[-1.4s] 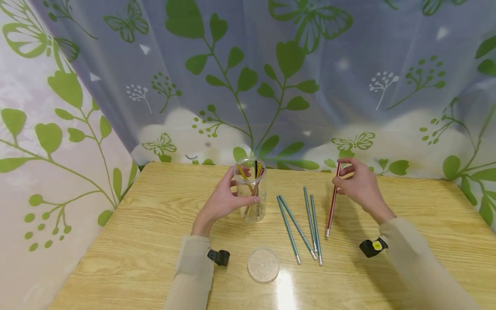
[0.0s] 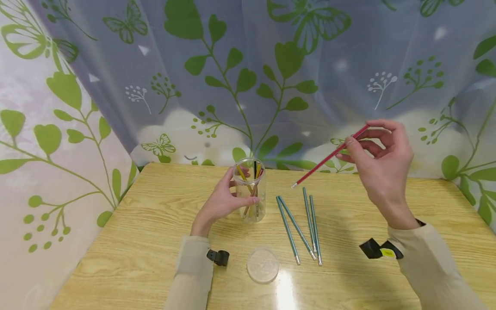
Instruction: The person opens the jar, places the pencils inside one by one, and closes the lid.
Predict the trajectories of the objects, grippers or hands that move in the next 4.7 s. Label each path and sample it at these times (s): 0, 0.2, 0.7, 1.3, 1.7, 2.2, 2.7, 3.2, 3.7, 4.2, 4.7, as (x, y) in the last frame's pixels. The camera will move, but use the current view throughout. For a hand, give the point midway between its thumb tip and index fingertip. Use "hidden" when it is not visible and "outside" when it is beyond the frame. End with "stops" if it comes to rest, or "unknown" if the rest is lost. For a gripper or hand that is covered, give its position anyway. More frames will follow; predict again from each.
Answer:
red pencil: (330, 157) (326, 151) (309, 141) (284, 148) (270, 159) (258, 172) (254, 181) (252, 188) (251, 193) stops
right hand: (351, 135) (351, 129) (334, 123) (303, 129) (286, 141) (268, 152) (264, 162) (260, 169) (255, 174) (255, 178) (255, 180)

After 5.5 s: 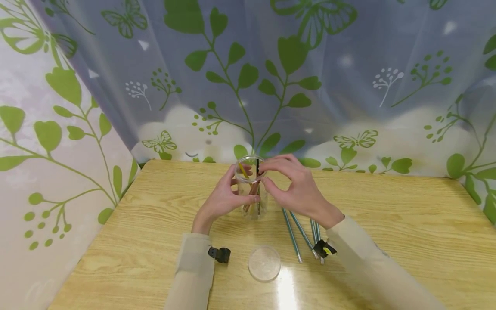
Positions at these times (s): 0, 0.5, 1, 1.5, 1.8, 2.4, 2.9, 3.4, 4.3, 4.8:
teal pencil: (319, 230) (319, 230) (319, 230) (317, 230) (318, 230) (325, 235) (332, 232) (331, 198) (326, 154) (313, 147)
right hand: (262, 174) (291, 172) (308, 185) (305, 194) (307, 197) (312, 202) (318, 195) (335, 163) (351, 132) (340, 128)

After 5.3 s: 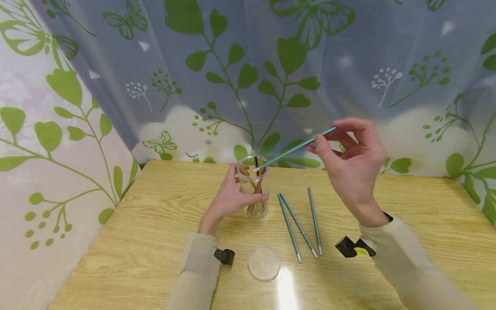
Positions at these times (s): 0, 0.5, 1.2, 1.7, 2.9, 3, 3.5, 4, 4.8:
teal pencil: (295, 149) (281, 159) (272, 170) (264, 177) (257, 186) (257, 186) (256, 187) (262, 187) (262, 187)
right hand: (319, 134) (301, 145) (289, 151) (279, 157) (264, 174) (263, 175) (264, 176) (289, 168) (307, 182)

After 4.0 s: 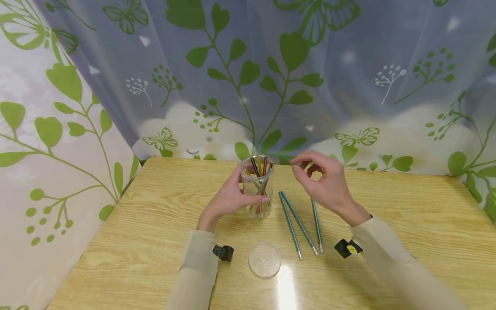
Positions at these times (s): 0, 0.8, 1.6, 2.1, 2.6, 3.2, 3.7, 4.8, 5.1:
teal pencil: (316, 220) (316, 220) (316, 219) (316, 218) (324, 208) (331, 189) (333, 168) (326, 132) (315, 132)
right hand: (291, 166) (308, 180) (307, 185) (306, 185) (318, 176) (335, 157) (346, 142) (352, 111) (340, 109)

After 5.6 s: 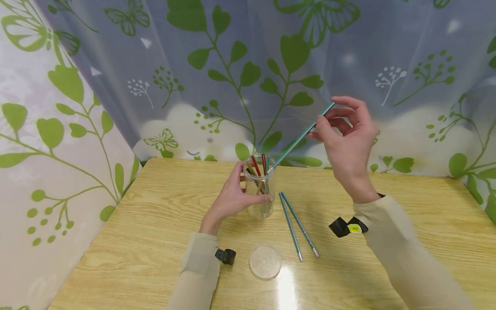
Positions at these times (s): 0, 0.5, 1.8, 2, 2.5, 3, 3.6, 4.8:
teal pencil: (300, 139) (286, 147) (269, 175) (267, 179) (265, 184) (264, 186) (266, 185) hidden
right hand: (320, 113) (300, 121) (276, 155) (274, 159) (269, 166) (267, 171) (281, 164) (291, 205)

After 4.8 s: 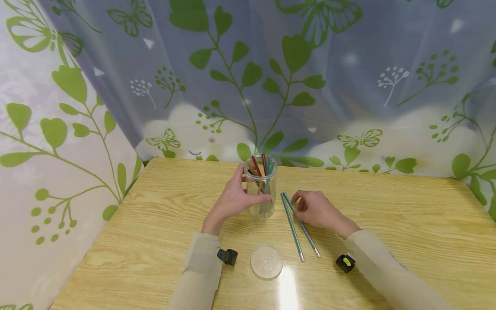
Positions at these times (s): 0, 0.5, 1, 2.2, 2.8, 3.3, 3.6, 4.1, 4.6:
teal pencil: (301, 225) (310, 224) (319, 210) (328, 177) (334, 148) (322, 134) (310, 131) (294, 134) (282, 153)
right hand: (292, 205) (296, 204) (307, 187) (337, 149) (354, 126) (344, 112) (330, 109) (304, 112) (291, 131)

